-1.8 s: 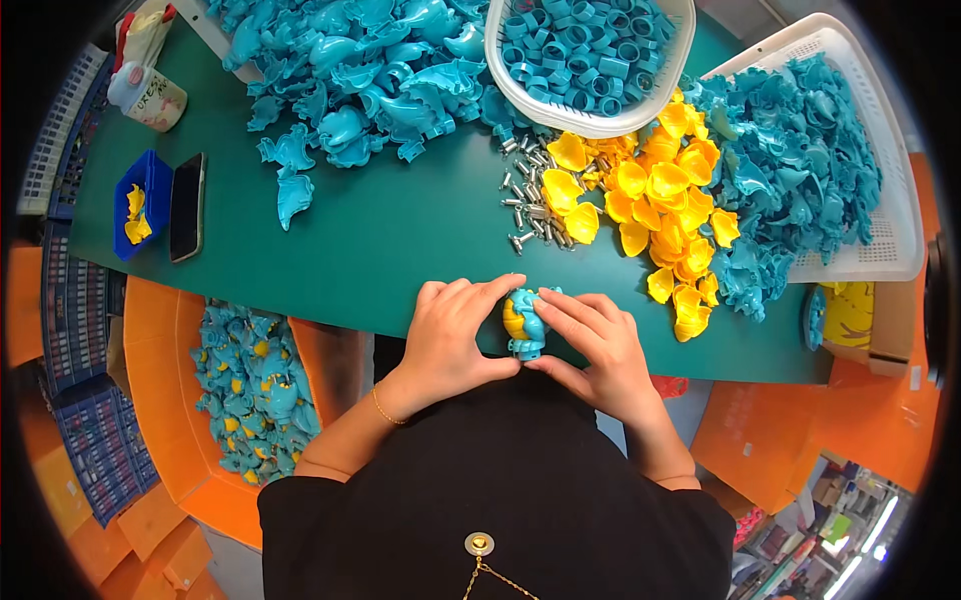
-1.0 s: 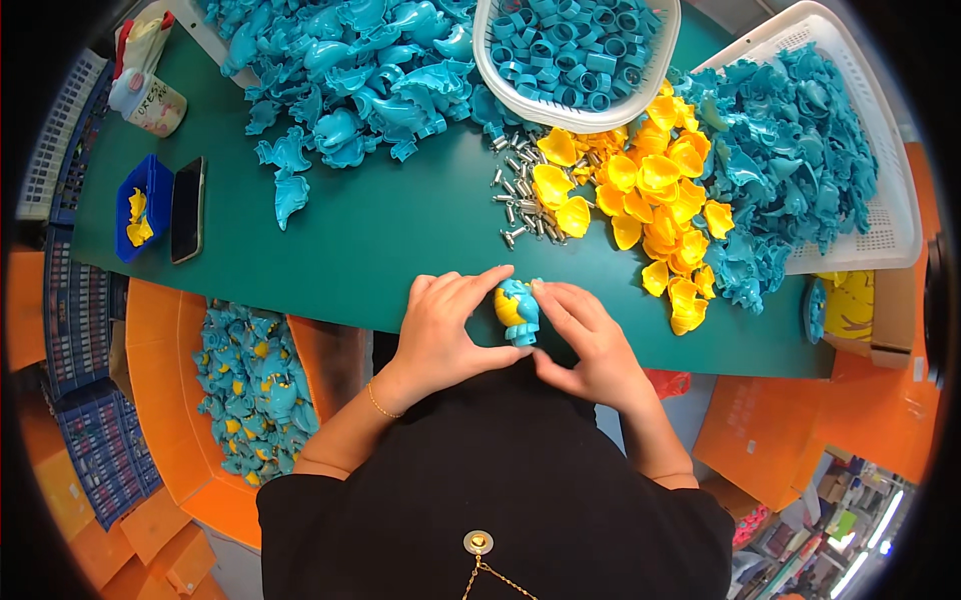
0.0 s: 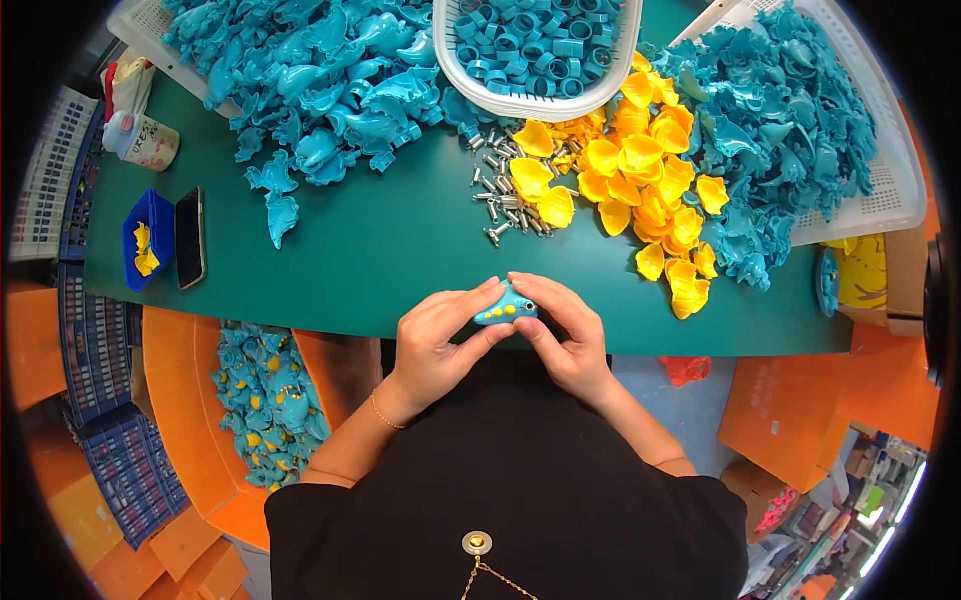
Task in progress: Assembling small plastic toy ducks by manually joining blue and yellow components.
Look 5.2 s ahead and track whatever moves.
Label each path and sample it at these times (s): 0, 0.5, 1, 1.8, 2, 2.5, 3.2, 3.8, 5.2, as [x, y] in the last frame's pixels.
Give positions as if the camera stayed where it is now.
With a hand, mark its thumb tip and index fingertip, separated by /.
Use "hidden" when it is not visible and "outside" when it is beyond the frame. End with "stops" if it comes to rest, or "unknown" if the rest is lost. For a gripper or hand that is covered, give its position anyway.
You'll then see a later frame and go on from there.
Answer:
blue and yellow toy figure: [508, 309] [515, 316] [444, 310] [436, 293] [436, 293] [428, 355] hidden hidden hidden
blue plastic ring: hidden hidden hidden [489, 274] [484, 292] [467, 345] hidden hidden hidden
blue toy body half: [282, 216] [282, 216] [282, 216] [282, 216] [282, 216] [282, 216] [282, 216] [441, 289] [521, 295]
yellow belly piece: [554, 207] [554, 207] [554, 207] [554, 207] [554, 207] [554, 207] [587, 206] [508, 270] [508, 304]
left hand: [505, 330]/[499, 288] [510, 353]/[499, 296] [461, 318]/[463, 286] [440, 300]/[453, 266] [447, 297]/[451, 262] [466, 378]/[432, 323] [271, 279]/[261, 249] [454, 300]/[459, 256] [509, 339]/[497, 281]
right hand: [517, 324]/[513, 282] [537, 309]/[537, 323] [578, 181]/[584, 174] [505, 262]/[491, 244] [496, 298]/[484, 273] [484, 367]/[475, 340] [589, 226]/[593, 187] [511, 295]/[513, 283] [518, 321]/[512, 316]

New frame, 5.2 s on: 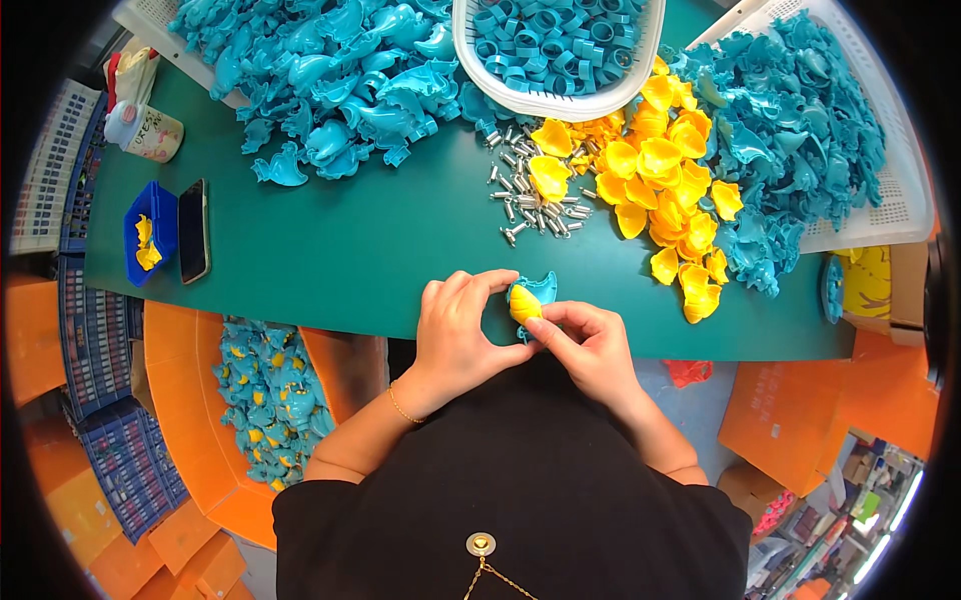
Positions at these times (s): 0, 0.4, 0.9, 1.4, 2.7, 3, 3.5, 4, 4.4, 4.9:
blue toy body half: [538, 295] [537, 293] [537, 318] [533, 328] [535, 314] [535, 312] [535, 313] [528, 320] [530, 319] [535, 314]
yellow belly piece: [524, 304] [517, 305] [512, 317] [509, 324] [506, 316] stops
metal pin: hidden hidden hidden [525, 303] [509, 274] stops
matching blue toy body half: hidden hidden hidden hidden hidden [697, 204] [584, 253] [584, 253] [584, 253] [576, 260]
left hand: [522, 339]/[513, 280] [522, 340]/[507, 282] [519, 357]/[512, 287] [510, 367]/[519, 294] [516, 353]/[518, 286] stops
right hand: [533, 321]/[527, 316] [519, 326]/[528, 320] [581, 233]/[580, 222] [542, 310]/[539, 300] [698, 205]/[706, 197] [715, 217]/[711, 217] [584, 172]/[584, 161] [541, 301]/[541, 283] [546, 308]/[534, 285] [605, 286]/[584, 251]

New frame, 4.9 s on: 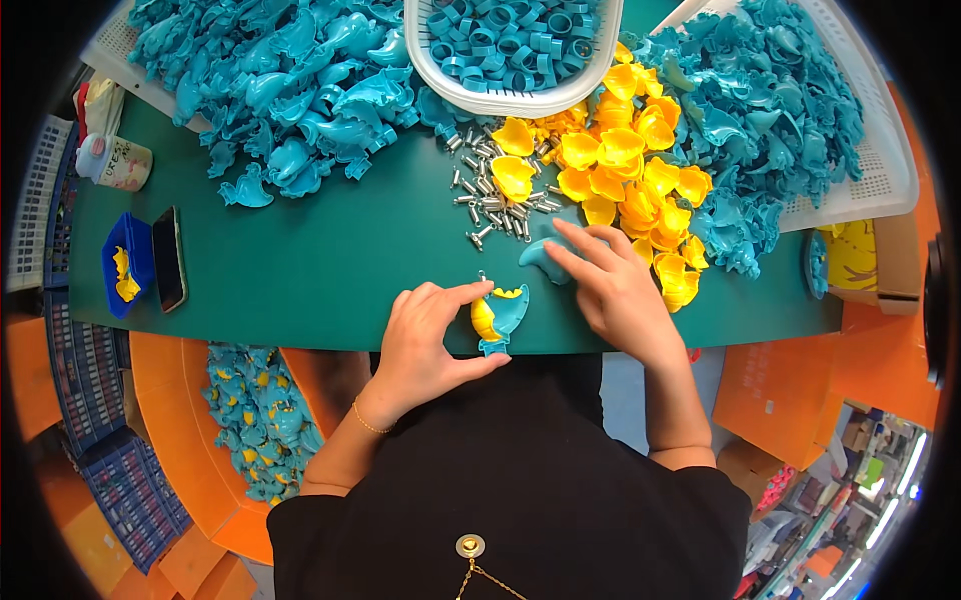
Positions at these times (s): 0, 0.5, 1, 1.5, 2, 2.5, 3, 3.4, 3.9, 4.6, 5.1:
blue toy body half: [506, 316] [505, 316] [498, 324] [492, 321] [506, 325] [497, 330] [495, 318] [483, 316] [441, 312] [436, 292] [436, 338]
yellow belly piece: [482, 318] [481, 317] [487, 316] [484, 313] [512, 315] [525, 326] [506, 314] [491, 305] [436, 300] [433, 285] [434, 333]
metal pin: [482, 276] [481, 272] [478, 279] [474, 286] [470, 294] [497, 332] [525, 315] [449, 314] [398, 300] [393, 291] [388, 345]
matching blue toy body half: [547, 258] [568, 295] [507, 316] [503, 314] [511, 309] [499, 318] [496, 308] [481, 307] [445, 304] [437, 286] [438, 331]
small yellow spiked strip: [508, 292] [505, 292] hidden hidden hidden [473, 331] [490, 323] hidden hidden hidden hidden
blue plastic ring: hidden hidden hidden hidden hidden hidden hidden hidden hidden [492, 293] [477, 326]
left hand: [496, 355]/[490, 287] [496, 357]/[488, 282] [493, 354]/[492, 277] [497, 350]/[490, 274] [492, 356]/[487, 284] [498, 364]/[492, 306] [492, 341]/[488, 312] [502, 348]/[485, 286] [424, 319]/[438, 274] [461, 311]/[429, 260] [475, 369]/[430, 308]
right hand: [578, 281]/[553, 248] [590, 335]/[566, 281] [523, 359]/[512, 298] [528, 358]/[501, 295] [508, 355]/[514, 281] [518, 359]/[514, 290] [507, 334]/[504, 300] [478, 323]/[489, 289] [549, 80]/[538, 42] [489, 319]/[493, 264] [477, 358]/[490, 330]

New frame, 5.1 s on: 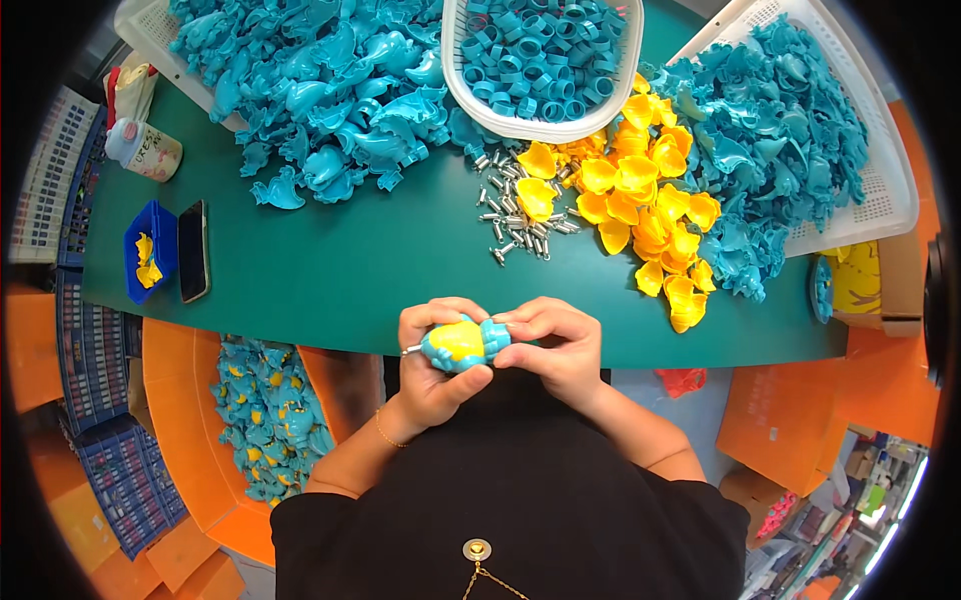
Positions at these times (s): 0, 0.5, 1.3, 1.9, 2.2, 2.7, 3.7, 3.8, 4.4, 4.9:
blue toy body half: [458, 345] [260, 400] hidden hidden hidden hidden hidden hidden hidden hidden
matching blue toy body half: [459, 339] [260, 397] hidden hidden hidden hidden hidden hidden hidden hidden
white basket of blue rings: [542, 52] [542, 52] [542, 32] [551, 7] [556, 9] [543, 30] [540, 57] stops
handful of yellow plastic pieces: hidden [612, 148] [612, 148] [590, 153] [592, 164] [610, 211] [613, 187] [607, 192] stops
blue toy body half: hidden hidden hidden hidden hidden hidden hidden hidden [441, 227] [471, 309]
yellow belly piece: hidden hidden hidden hidden hidden hidden hidden hidden [594, 223] [520, 322]
left hand: [493, 377]/[454, 316] [281, 405]/[253, 388] [498, 141]/[517, 122] [512, 110]/[529, 93] [514, 115]/[534, 96] [503, 138]/[526, 118] [402, 138]/[399, 104] [400, 141]/[398, 105] [404, 239]/[424, 231] [440, 323]/[461, 309]
right hand: [495, 367]/[509, 341] [583, 197]/[579, 181] [604, 143]/[600, 134] [568, 141]/[575, 126] [533, 139]/[527, 95] [598, 196]/[601, 183] [566, 237]/[571, 215] [557, 233]/[562, 211] [566, 226]/[584, 220] [521, 342]/[522, 326]

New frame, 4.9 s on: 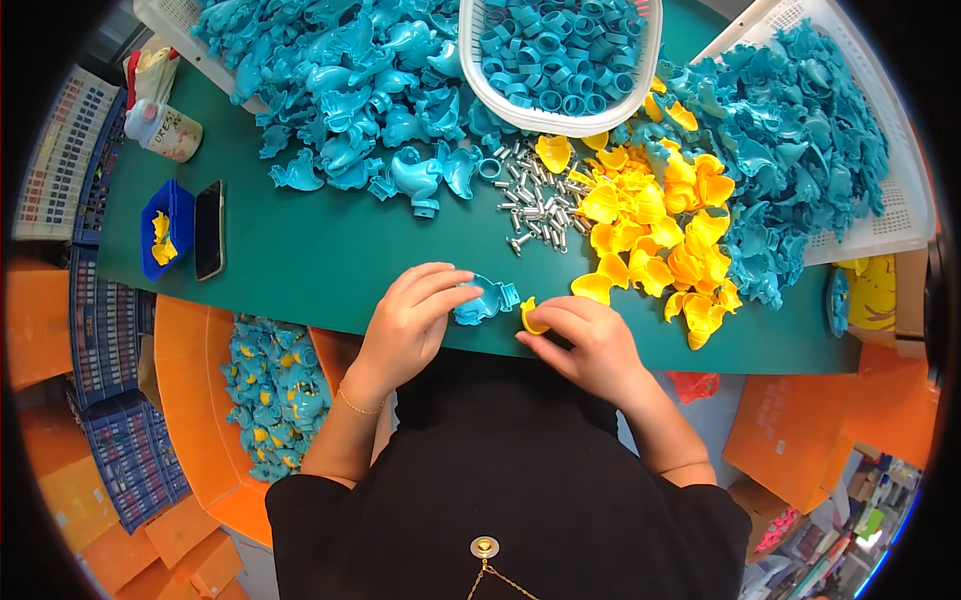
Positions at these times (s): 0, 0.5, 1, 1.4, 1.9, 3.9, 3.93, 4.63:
blue toy body half: [483, 300] [483, 299] [516, 305] [521, 318] [523, 307] [532, 308] [531, 309] [520, 323]
yellow belly piece: [532, 315] [541, 324] [576, 305] [568, 315] [562, 315] [515, 318] [513, 319] [506, 324]
left hand: [451, 313]/[473, 299] [500, 330]/[480, 265] [498, 317]/[515, 307] [510, 338]/[543, 328] [535, 340]/[516, 278] [514, 349]/[523, 282] [515, 349]/[522, 282] [508, 361]/[513, 294]
right hand: [532, 335]/[534, 319] [549, 345]/[546, 328] [572, 324]/[579, 309] [565, 332]/[570, 297] [558, 334]/[569, 292] [516, 342]/[521, 309] [513, 343]/[518, 310] [523, 343]/[518, 308]

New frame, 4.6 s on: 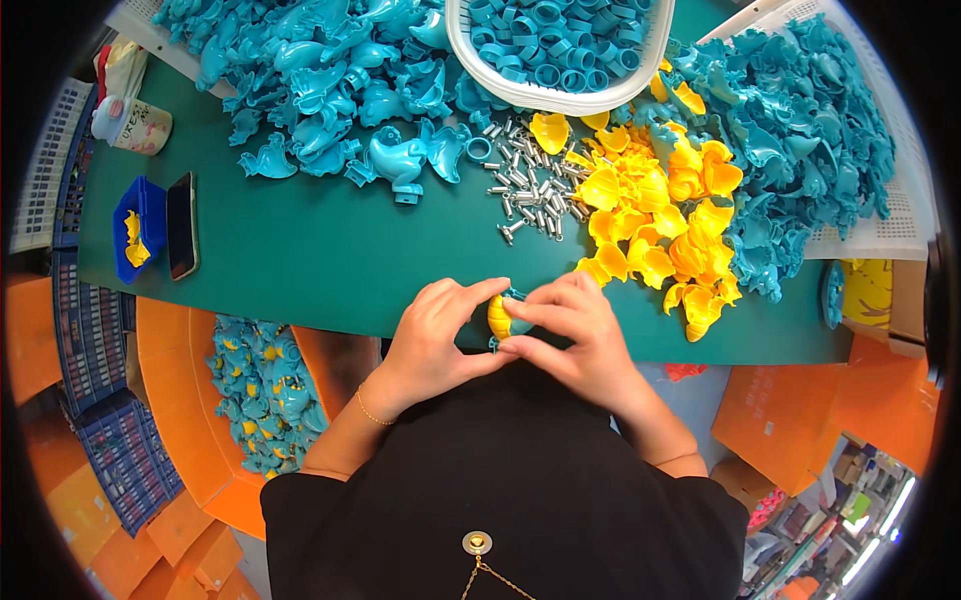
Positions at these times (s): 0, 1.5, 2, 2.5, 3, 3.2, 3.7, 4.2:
metal pin: [510, 229] [497, 284] [497, 278] [493, 273] stops
right hand: [517, 337]/[512, 301] [538, 302]/[512, 292] [590, 164]/[583, 140] [534, 305]/[530, 295] [523, 305]/[523, 297] [534, 310]/[525, 293] [636, 235]/[639, 211] [734, 136]/[723, 119]

